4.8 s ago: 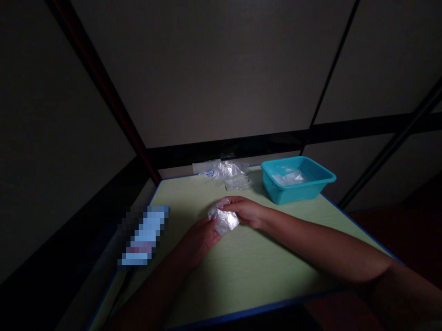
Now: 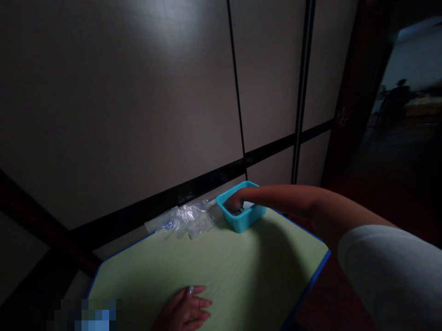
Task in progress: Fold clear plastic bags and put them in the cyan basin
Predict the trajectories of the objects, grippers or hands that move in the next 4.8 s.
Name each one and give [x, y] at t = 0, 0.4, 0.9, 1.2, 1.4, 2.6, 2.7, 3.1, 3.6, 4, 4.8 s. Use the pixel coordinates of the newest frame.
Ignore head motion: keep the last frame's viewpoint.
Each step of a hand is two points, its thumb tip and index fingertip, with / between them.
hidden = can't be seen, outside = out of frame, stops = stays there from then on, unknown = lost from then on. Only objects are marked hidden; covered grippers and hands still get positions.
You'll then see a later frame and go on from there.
clear plastic bag: [158, 223] [158, 223] [158, 223] [158, 223] [158, 223] [156, 227] [155, 226] [152, 228] [152, 239] [184, 281] [200, 287]
crumpled pile of clear plastic bags: [193, 218] [193, 218] [193, 218] [195, 213] [193, 214] [191, 240] stops
left hand: [192, 286]/[201, 290] [194, 285]/[199, 289] [166, 279]/[177, 278] [163, 278]/[174, 279] [161, 279]/[174, 279] [165, 275]/[175, 279] [165, 275]/[175, 279] [162, 275]/[176, 279] [158, 278]/[173, 271] [179, 279]/[186, 281] [198, 288]/[205, 286]
right hand: [227, 215]/[227, 213] [230, 196]/[224, 199] [187, 231]/[180, 221] [173, 232]/[171, 213] [173, 223]/[168, 212] [166, 224]/[162, 219] [161, 224]/[154, 222] [152, 232]/[151, 228] [155, 217]/[161, 218] [204, 248]/[206, 239] [205, 300]/[202, 284]

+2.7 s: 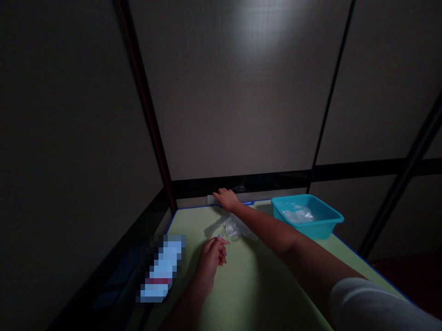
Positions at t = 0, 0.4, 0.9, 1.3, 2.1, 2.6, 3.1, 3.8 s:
clear plastic bag: [215, 200] [211, 200] [219, 206] [238, 248] [248, 261] [235, 234] [249, 256] [247, 260]
left hand: [224, 236]/[227, 244] [222, 234]/[227, 244] [221, 234]/[226, 238] [236, 243]/[237, 250] [248, 259]/[250, 263] [216, 237]/[216, 240] [237, 257]/[230, 241] [240, 260]/[231, 268]
right hand: [219, 200]/[214, 197] [210, 204]/[210, 200] [223, 191]/[226, 194] [258, 232]/[259, 226] [249, 274]/[247, 260] [260, 233]/[265, 243] [261, 230]/[262, 245] [262, 238]/[262, 254]

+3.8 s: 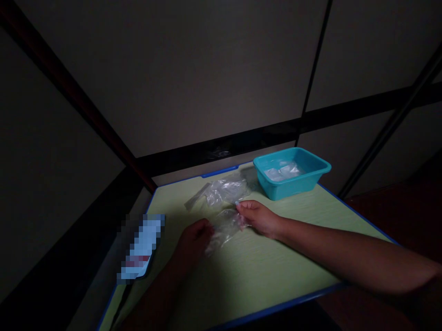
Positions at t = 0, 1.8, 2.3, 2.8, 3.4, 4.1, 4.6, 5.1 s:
clear plastic bag: [222, 228] [219, 238] [216, 264] [222, 262] [223, 248] [238, 250] [243, 249] [234, 257]
left hand: [217, 228]/[209, 237] [217, 231]/[218, 227] [209, 229]/[206, 229] [217, 231]/[211, 239] [205, 218]/[198, 224] [237, 265]/[240, 232] [234, 265]/[240, 236] [228, 235]/[227, 224]
right hand: [236, 205]/[240, 219] [233, 215]/[235, 216] [229, 215]/[236, 217] [234, 214]/[230, 218] [239, 216]/[230, 205] [237, 210]/[245, 212] [237, 204]/[243, 209] [234, 226]/[228, 215]

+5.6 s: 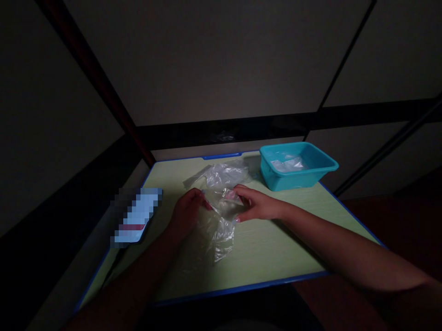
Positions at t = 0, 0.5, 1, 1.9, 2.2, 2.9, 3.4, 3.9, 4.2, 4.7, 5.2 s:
clear plastic bag: [215, 228] [218, 226] [219, 215] [216, 228] [222, 216] [212, 230] [225, 222] [224, 231] [223, 232] [220, 242] [212, 251]
left hand: [204, 192]/[206, 204] [207, 190]/[204, 202] [202, 185]/[200, 198] [206, 198]/[205, 209] [205, 209]/[198, 214] unknown
right hand: [234, 220]/[229, 202] [243, 180]/[241, 182] [235, 202]/[242, 197] [235, 198]/[236, 198] [239, 191]/[245, 189] [241, 208]/[230, 197] [238, 208]/[236, 186] [237, 196]/[238, 193] [247, 208]/[245, 208] [232, 249]/[215, 215] [237, 266]/[211, 228]

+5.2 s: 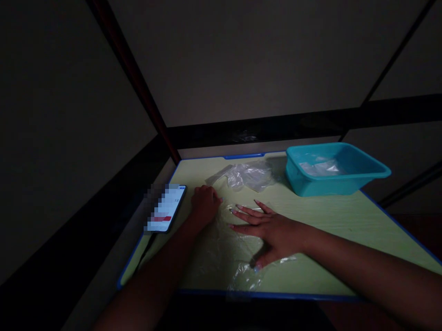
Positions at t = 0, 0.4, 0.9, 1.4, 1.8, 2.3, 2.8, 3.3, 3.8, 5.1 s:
clear plastic bag: [231, 250] [231, 245] [235, 245] [232, 241] [231, 242] [233, 234] [234, 236] [243, 228] [245, 223] [246, 227]
left hand: [219, 199]/[216, 199] [219, 203]/[219, 201] [224, 201]/[221, 197] [216, 190]/[212, 188] [216, 195]/[213, 197] [215, 188]/[212, 188] [227, 210]/[225, 193] [241, 235]/[242, 201] [239, 250]/[244, 217] [242, 266]/[235, 259]
right hand: [257, 270]/[231, 227] [256, 265]/[231, 226] [263, 270]/[233, 225] [261, 264]/[233, 223] [261, 266]/[233, 223] [259, 259]/[235, 213] [260, 260]/[235, 213] [254, 240]/[240, 201] unknown

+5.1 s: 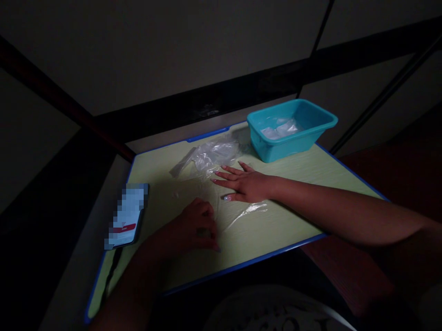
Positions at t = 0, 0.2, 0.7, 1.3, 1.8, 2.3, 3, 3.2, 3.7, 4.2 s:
clear plastic bag: [221, 208] [222, 208] [220, 202] [219, 194] [224, 198] [230, 198] [226, 193] [226, 194] [227, 197] [228, 198]
left hand: [222, 248]/[214, 243] [216, 253]/[210, 235] [217, 228]/[209, 234] [217, 221]/[222, 220] [218, 225]/[222, 227] [208, 204]/[207, 210] [231, 234]/[241, 207] [234, 242]/[248, 215] [219, 209]/[225, 185] [230, 225]/[225, 191]

